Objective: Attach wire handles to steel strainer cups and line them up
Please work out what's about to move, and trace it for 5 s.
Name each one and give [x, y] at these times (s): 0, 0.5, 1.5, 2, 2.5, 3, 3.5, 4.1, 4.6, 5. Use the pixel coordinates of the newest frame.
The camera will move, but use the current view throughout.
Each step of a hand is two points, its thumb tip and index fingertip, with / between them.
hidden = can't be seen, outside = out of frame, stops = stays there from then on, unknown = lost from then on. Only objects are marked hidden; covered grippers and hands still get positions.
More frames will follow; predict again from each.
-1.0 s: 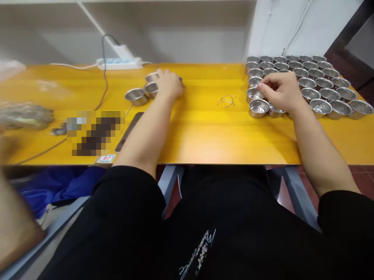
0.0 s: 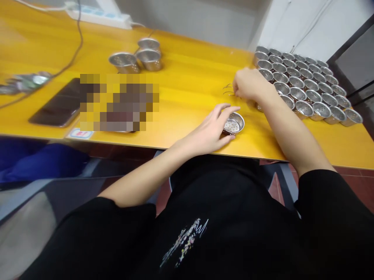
perforated steel strainer cup: [234, 124] [232, 125] [224, 118] [223, 119] [224, 119] [225, 120] stops
curved wire handle: hidden [231, 79] [239, 110] [236, 113] [236, 114] [235, 115] [235, 115] [234, 117] stops
left hand: [229, 137]/[239, 110] [230, 137]/[237, 106] [223, 130]/[227, 105] [221, 130]/[225, 107] [222, 129]/[229, 104] [223, 130]/[234, 105] [230, 134]/[235, 107] [232, 130]/[235, 111] [233, 133]/[238, 113] [233, 133]/[237, 114]
right hand: [232, 94]/[237, 93] [228, 77]/[230, 78] [238, 101]/[241, 113] [241, 109]/[244, 117] [238, 116]/[241, 121] [237, 116]/[240, 121] [236, 116]/[240, 123] [231, 121]/[242, 129] [232, 125]/[246, 129] [233, 124]/[247, 127]

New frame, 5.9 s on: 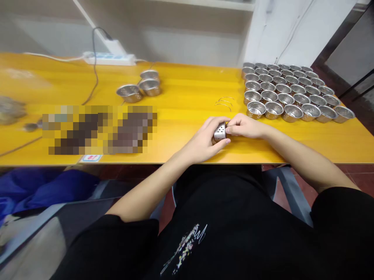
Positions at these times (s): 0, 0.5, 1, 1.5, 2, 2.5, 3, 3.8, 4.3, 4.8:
left hand: [229, 142]/[230, 123] [230, 142]/[231, 122] [230, 142]/[230, 122] [231, 142]/[230, 122] [232, 142]/[230, 122] [232, 143]/[231, 122] [232, 141]/[231, 122] [233, 141]/[230, 124] [231, 140]/[226, 120] [227, 132]/[222, 122]
right hand: [224, 132]/[238, 135] [223, 135]/[237, 138] [222, 135]/[234, 139] [221, 133]/[234, 139] [221, 133]/[233, 139] [224, 133]/[237, 139] [223, 133]/[235, 140] [223, 136]/[231, 141] [230, 133]/[227, 134] [226, 127]/[224, 124]

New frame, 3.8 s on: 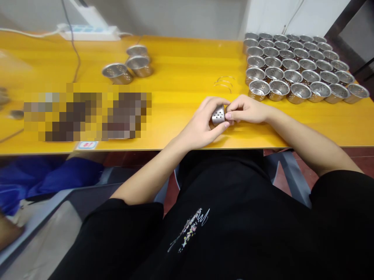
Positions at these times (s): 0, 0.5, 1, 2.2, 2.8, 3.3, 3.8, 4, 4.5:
curved wire handle: hidden [224, 109] [222, 109] [223, 116] stops
left hand: [233, 125]/[229, 107] [231, 124]/[225, 102] [226, 115]/[221, 104] [217, 101]/[215, 112] [220, 104]/[217, 113] [220, 107]/[217, 114] [218, 106]/[217, 115] [219, 106]/[218, 115] [216, 108]/[218, 115]
right hand: [222, 120]/[230, 125] [229, 117]/[227, 118] [225, 110]/[223, 106] [228, 116]/[220, 106] [227, 115]/[224, 109] [226, 116]/[224, 110] stops

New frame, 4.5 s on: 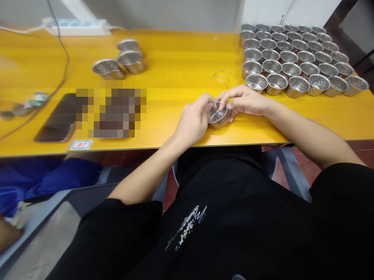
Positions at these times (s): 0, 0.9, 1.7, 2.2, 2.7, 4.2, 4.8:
right hand: [222, 111]/[222, 108] [222, 110]/[219, 99] [221, 109]/[220, 102] stops

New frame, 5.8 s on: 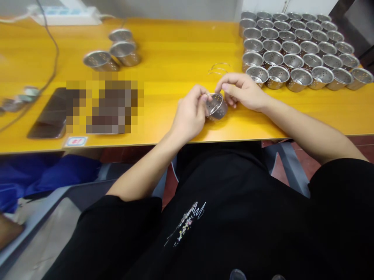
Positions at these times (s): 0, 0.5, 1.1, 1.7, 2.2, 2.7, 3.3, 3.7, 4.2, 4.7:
curved wire handle: [217, 106] [219, 107] [219, 111] [217, 113] [217, 116] stops
left hand: [210, 91]/[208, 102] [213, 92]/[211, 101] [213, 92]/[211, 100] [212, 94]/[212, 102] [210, 96]/[212, 103] [209, 97]/[212, 104] [210, 99]/[213, 105] [214, 96]/[212, 105] stops
right hand: [216, 86]/[218, 90] [220, 89]/[225, 92] [216, 97]/[221, 90] [221, 113]/[218, 101] [220, 113]/[219, 105] [220, 114]/[220, 105] [222, 116]/[221, 107] stops

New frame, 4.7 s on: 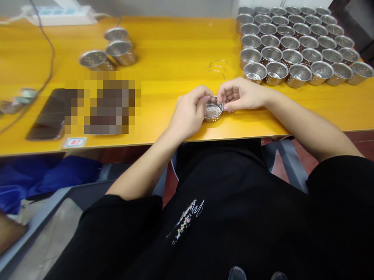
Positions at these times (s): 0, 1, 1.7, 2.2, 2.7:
curved wire handle: [217, 114] [217, 115] [217, 114] [214, 102] [215, 102]
left hand: [212, 94]/[211, 103] [209, 95]/[212, 102] [211, 97]/[213, 101] [224, 110]/[215, 93] [224, 120]/[218, 87]
right hand: [221, 116]/[220, 105] [219, 117]/[219, 105] [218, 112]/[220, 105] [217, 104]/[219, 101] [218, 108]/[222, 109]

